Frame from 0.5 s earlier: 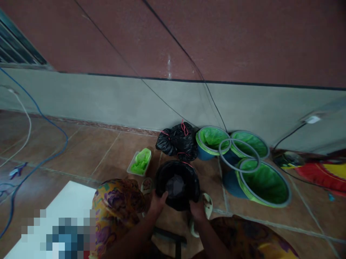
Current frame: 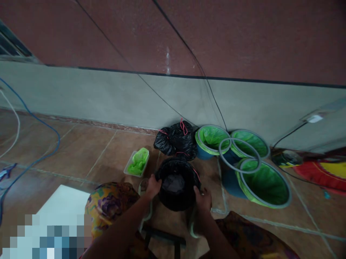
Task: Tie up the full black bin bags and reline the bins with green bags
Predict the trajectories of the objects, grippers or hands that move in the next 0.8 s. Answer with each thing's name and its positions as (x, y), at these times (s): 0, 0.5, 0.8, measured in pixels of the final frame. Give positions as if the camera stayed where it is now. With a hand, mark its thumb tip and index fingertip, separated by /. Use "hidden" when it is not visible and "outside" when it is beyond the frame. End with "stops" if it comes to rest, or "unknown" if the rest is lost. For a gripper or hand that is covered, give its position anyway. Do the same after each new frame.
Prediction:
left hand: (159, 180)/(158, 177) (156, 178)/(156, 177) (154, 173)/(155, 176)
right hand: (196, 186)/(200, 187) (195, 185)/(197, 184) (201, 180)/(200, 181)

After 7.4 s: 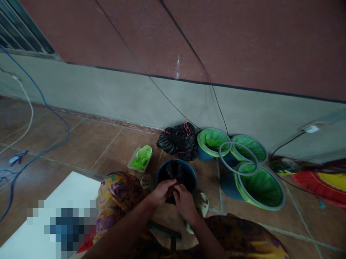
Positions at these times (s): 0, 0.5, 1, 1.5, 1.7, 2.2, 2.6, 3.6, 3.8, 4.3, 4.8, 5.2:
black bin bag with red drawstring: (175, 177) (175, 174) (174, 183) (177, 181) (176, 181) (175, 182) (174, 184) (173, 183) (174, 183) stops
left hand: (177, 182)/(177, 185) (173, 184)/(175, 187) (172, 174)/(171, 179) (178, 173)/(174, 179) (177, 171)/(173, 177) (177, 170)/(174, 176) (177, 168)/(174, 175) (167, 176)/(172, 170) (172, 177)/(176, 171) (171, 175)/(175, 174) (166, 175)/(167, 178) (168, 173)/(168, 177)
right hand: (175, 192)/(170, 189) (171, 190)/(170, 174) (174, 182)/(173, 176) (167, 181)/(169, 168) (169, 178)/(167, 175) (169, 179)/(171, 171) (173, 183)/(173, 178) (182, 177)/(178, 171) (177, 178)/(174, 172) (176, 175)/(172, 170) (186, 170)/(187, 171) (191, 169)/(189, 170)

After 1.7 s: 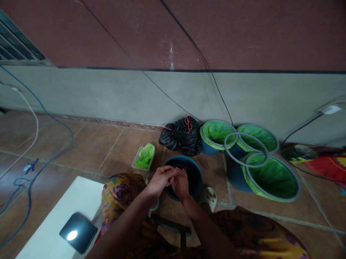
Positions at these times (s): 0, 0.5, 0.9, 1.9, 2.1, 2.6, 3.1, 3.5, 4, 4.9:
left hand: (178, 170)/(175, 176) (178, 169)/(176, 175) (178, 167)/(176, 174) (170, 175)/(175, 168) (175, 175)/(179, 168) (174, 172)/(178, 171) (169, 173)/(170, 176) (171, 171)/(171, 175) (166, 165)/(169, 166) (155, 147)/(157, 151)
right hand: (172, 177)/(170, 173) (172, 177)/(174, 168) (177, 181)/(176, 176) (185, 174)/(181, 168) (181, 175)/(177, 170) (180, 173)/(175, 168) (189, 166)/(190, 167) (194, 165)/(192, 166) (197, 163)/(197, 165) (205, 179)/(206, 180)

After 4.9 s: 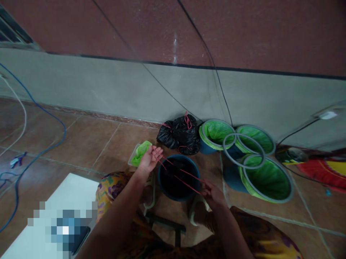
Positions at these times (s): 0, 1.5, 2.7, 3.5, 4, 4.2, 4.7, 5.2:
left hand: (153, 146)/(156, 150) (174, 171)/(174, 174) (185, 179)/(185, 182) (180, 172)/(181, 172) (181, 168)/(184, 170) (181, 168)/(182, 172) (174, 171)/(176, 173) (177, 169)/(175, 174)
right hand: (203, 180)/(204, 181) (179, 175)/(178, 172) (181, 170)/(179, 173) (186, 175)/(183, 179) (183, 168)/(178, 166) (183, 170)/(180, 168) (190, 170)/(187, 171) (190, 171)/(186, 171)

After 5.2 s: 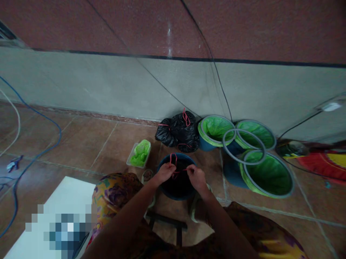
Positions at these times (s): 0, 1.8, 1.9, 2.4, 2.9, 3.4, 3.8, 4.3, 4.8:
left hand: (175, 168)/(174, 174) (173, 175)/(178, 166) (175, 174)/(178, 166) (177, 171)/(179, 167) (175, 180)/(176, 164) (175, 166)/(174, 170) (175, 164)/(174, 164) (176, 162)/(177, 167) (171, 172)/(176, 165)
right hand: (189, 170)/(185, 170) (188, 176)/(187, 173) (187, 175)/(187, 170) (183, 169)/(184, 165) (183, 167)/(186, 164) (183, 167)/(182, 167) (184, 167)/(182, 167) (180, 172)/(183, 162) (178, 171)/(173, 167)

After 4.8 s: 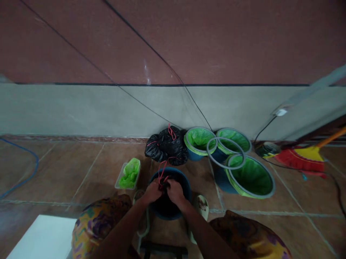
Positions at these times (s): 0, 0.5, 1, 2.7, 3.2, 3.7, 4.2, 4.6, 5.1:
black bin bag with red drawstring: (165, 196) (166, 194) (147, 162) (155, 151) (152, 148) stops
green bin bag: (130, 172) (130, 172) (130, 172) (130, 172) (134, 174) (138, 167) (147, 157) (151, 157) (180, 191)
left hand: (162, 191)/(167, 182) (166, 176)/(168, 181) (147, 137)/(150, 139) (154, 153)/(155, 150) (127, 168)/(128, 166) (131, 189)/(135, 186) (121, 169)/(122, 174) (114, 136)/(113, 143) (136, 190)/(140, 191)
right hand: (169, 188)/(164, 184) (168, 182)/(169, 170) (152, 144)/(153, 147) (149, 146)/(150, 144) (139, 155)/(139, 153) (140, 146)/(141, 148) (158, 135)/(160, 136) (185, 144)/(185, 143) (212, 203)/(206, 202)

